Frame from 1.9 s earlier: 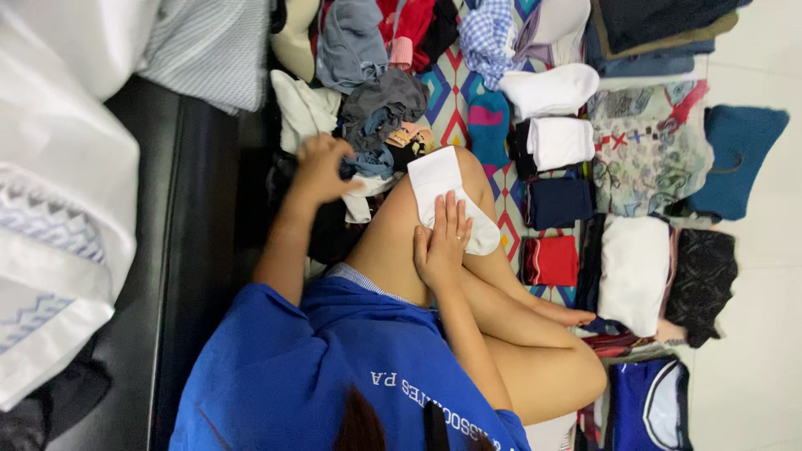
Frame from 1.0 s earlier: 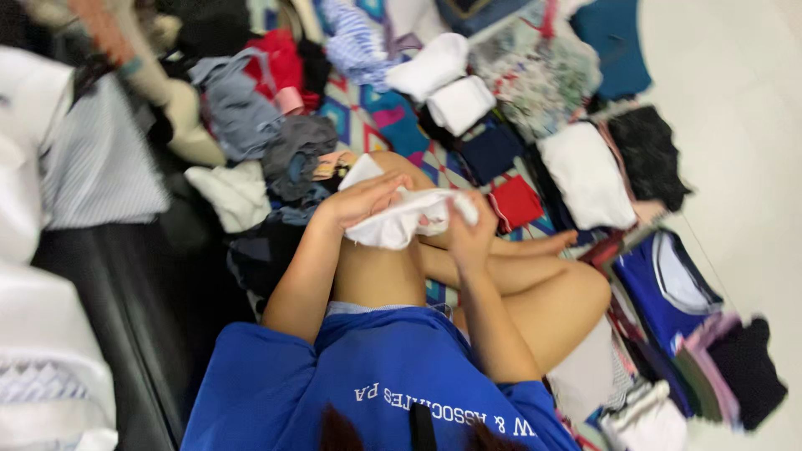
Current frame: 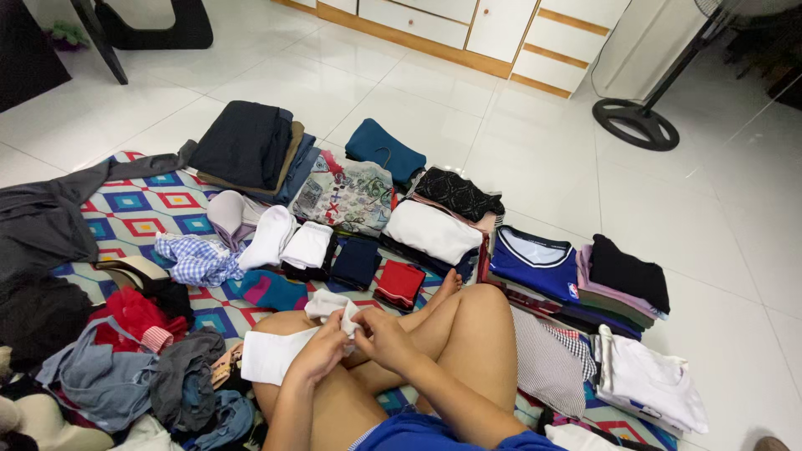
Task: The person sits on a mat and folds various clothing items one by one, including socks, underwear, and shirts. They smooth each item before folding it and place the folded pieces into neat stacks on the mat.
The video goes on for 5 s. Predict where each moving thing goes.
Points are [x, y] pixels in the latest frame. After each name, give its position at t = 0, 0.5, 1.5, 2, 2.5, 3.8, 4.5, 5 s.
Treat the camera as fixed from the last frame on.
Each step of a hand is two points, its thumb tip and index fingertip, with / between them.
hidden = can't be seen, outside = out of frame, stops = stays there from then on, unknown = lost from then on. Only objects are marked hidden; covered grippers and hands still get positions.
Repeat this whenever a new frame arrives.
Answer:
white sock: [335, 313] [351, 325] [358, 320] [359, 318] [377, 336] [338, 327] [330, 337] [345, 369]
left hand: [349, 331]/[356, 309] [349, 314]/[356, 311] [351, 315]/[333, 295] [356, 317]/[339, 299] [373, 347]/[383, 339] [343, 333]/[350, 323] [287, 303]/[295, 304] [361, 332]/[356, 325]
right hand: [355, 332]/[356, 321] [370, 317]/[367, 309] [364, 328]/[362, 310] [361, 318]/[360, 301] [375, 311]/[366, 296] [361, 322]/[359, 317] [399, 354]/[389, 338] [370, 345]/[373, 331]

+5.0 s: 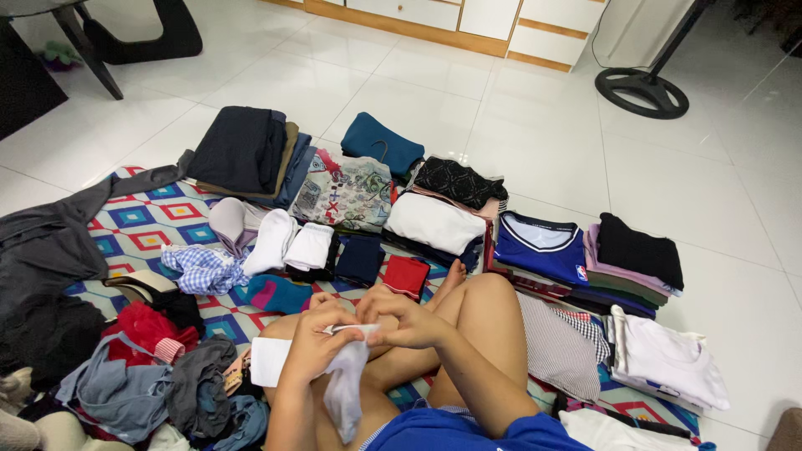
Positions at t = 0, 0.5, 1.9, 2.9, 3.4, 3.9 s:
white sock: [347, 373] [351, 368] [358, 329] [359, 315] [366, 327] [366, 324]
left hand: [362, 334]/[356, 328] [347, 310]/[348, 302] [349, 313]/[338, 303] [323, 305]/[326, 309] [347, 313]/[334, 297] [345, 307]/[337, 299]
right hand: [370, 347]/[372, 333] [387, 351]/[391, 344] [384, 310]/[376, 305] [394, 298]/[390, 289] [397, 285]/[402, 284] [393, 291]/[402, 286]

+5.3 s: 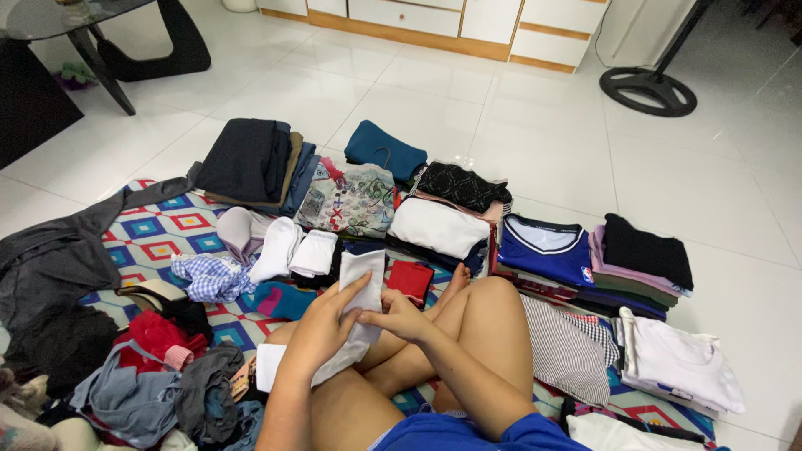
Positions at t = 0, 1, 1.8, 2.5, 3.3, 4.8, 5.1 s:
white sock: [276, 366] [276, 366] [276, 366] [313, 325] [341, 311] [347, 323] [348, 331]
white sock: [360, 307] [329, 320] [316, 378] [324, 339] [343, 308] [351, 322] [349, 332]
left hand: [358, 312]/[369, 273] [316, 334]/[296, 312] [279, 370]/[265, 384] [292, 310]/[295, 295] [341, 307]/[327, 286] [329, 328]/[316, 331] [325, 327]/[313, 321]
right hand: [361, 318]/[353, 305] [391, 294]/[386, 289] [295, 365]/[303, 343] [334, 324]/[332, 315] [349, 282]/[353, 276] [374, 291]/[370, 282] [379, 291]/[377, 286]

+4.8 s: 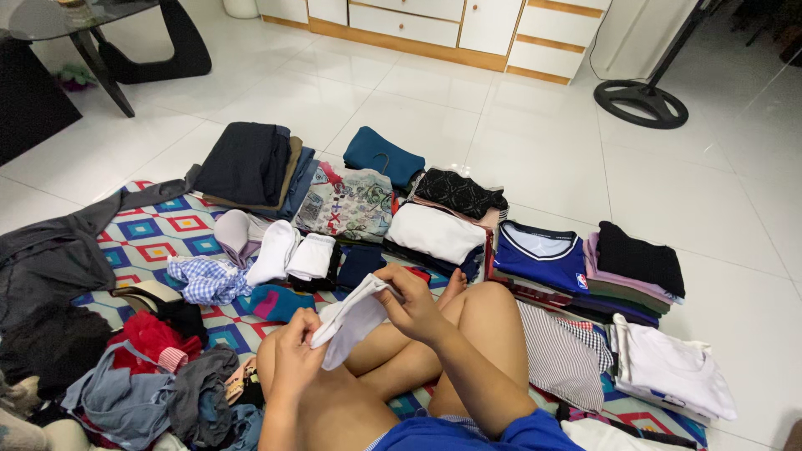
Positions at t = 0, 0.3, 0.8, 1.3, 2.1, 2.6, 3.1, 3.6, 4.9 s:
white sock: [351, 318] [368, 299] [385, 268] [392, 267] hidden [367, 295] [378, 315] [378, 299] [389, 303]
white sock: [353, 321] [352, 331] [357, 323] [360, 316] [349, 327] [357, 325] [368, 334] [359, 314] [377, 316]
left hand: [331, 327]/[319, 330] [328, 326]/[316, 320] [325, 321]/[324, 311] [328, 318]/[324, 313] [310, 322]/[304, 321] [329, 332]/[330, 309] [352, 338]/[383, 315] [346, 326]/[365, 284] [362, 361]/[374, 331]
right hand: [376, 290]/[373, 282] [382, 291]/[379, 286] [384, 287]/[383, 279] [384, 285]/[384, 277] [380, 287]/[381, 281] [380, 292]/[376, 285] [381, 295]/[379, 283] [354, 352]/[346, 331] [390, 278]/[388, 277]

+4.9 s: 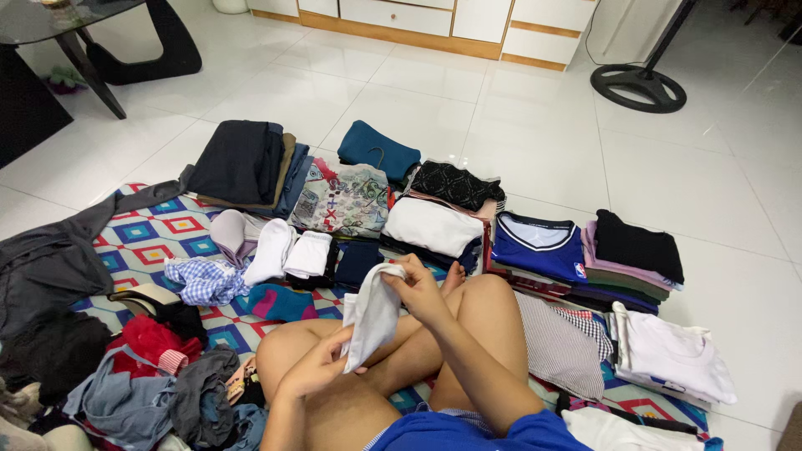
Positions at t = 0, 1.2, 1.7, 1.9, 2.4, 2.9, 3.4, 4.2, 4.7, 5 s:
white sock: [371, 314] [360, 315] [369, 302] [382, 300] [370, 301] [298, 339] [243, 237] [266, 245] stops
white sock: [373, 314] [360, 315] [369, 302] [382, 300] [370, 301] [298, 339] [243, 237] [266, 245] stops
dark gray underwear: [204, 396] [204, 396] [204, 396] [204, 396] [204, 396] [204, 396] [204, 396] [204, 396] [189, 399] [216, 379]
left hand: [359, 360]/[371, 329] [346, 323]/[339, 303] [353, 300]/[344, 287] [364, 300]/[368, 289] [365, 299]/[365, 285] [295, 327]/[285, 316] [228, 249]/[222, 238] [258, 420]/[229, 407] [181, 434]/[158, 439] [221, 371]/[216, 370]
right hand: [385, 276]/[383, 275] [369, 294]/[377, 274] [372, 290]/[377, 272] [385, 276]/[385, 262] [393, 286]/[383, 286] [374, 330]/[371, 319] [366, 348]/[363, 342] [368, 341]/[364, 338] [368, 353]/[362, 344] [347, 359]/[341, 360]

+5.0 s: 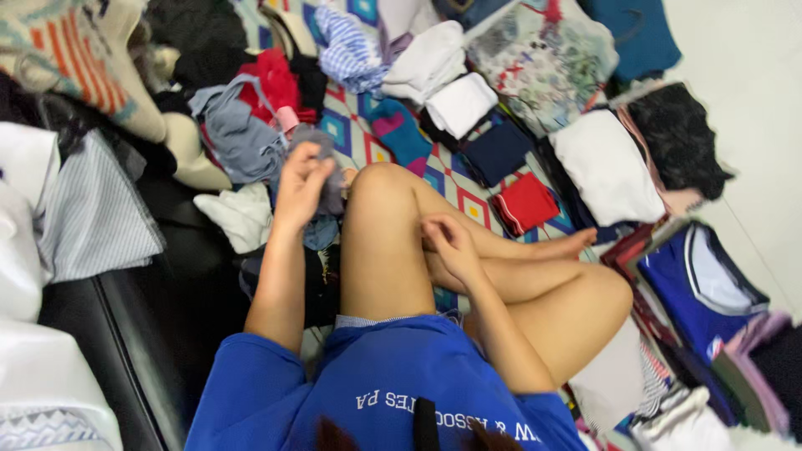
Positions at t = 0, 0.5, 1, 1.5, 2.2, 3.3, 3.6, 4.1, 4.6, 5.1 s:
dark gray underwear: [321, 169] [443, 256] [474, 254] [410, 223] [411, 214] [568, 167] [547, 184] [492, 254] [481, 282] [519, 305]
left hand: [329, 163]/[324, 158] [373, 295]/[378, 282] [465, 220]/[468, 205] [374, 255]/[368, 229] [398, 152]/[400, 155] [423, 117]/[409, 105] [401, 77]/[385, 75] [519, 210]/[513, 212] [366, 260]/[379, 230] [536, 272]/[559, 235]
right hand: [431, 227]/[424, 221] [479, 219]/[472, 211] [493, 248]/[500, 238] [448, 272]/[450, 259] [468, 204]/[468, 205] [688, 293]/[700, 282] [773, 253]/[773, 257] [528, 221]/[533, 231] [630, 275]/[624, 273] [541, 269]/[549, 264]

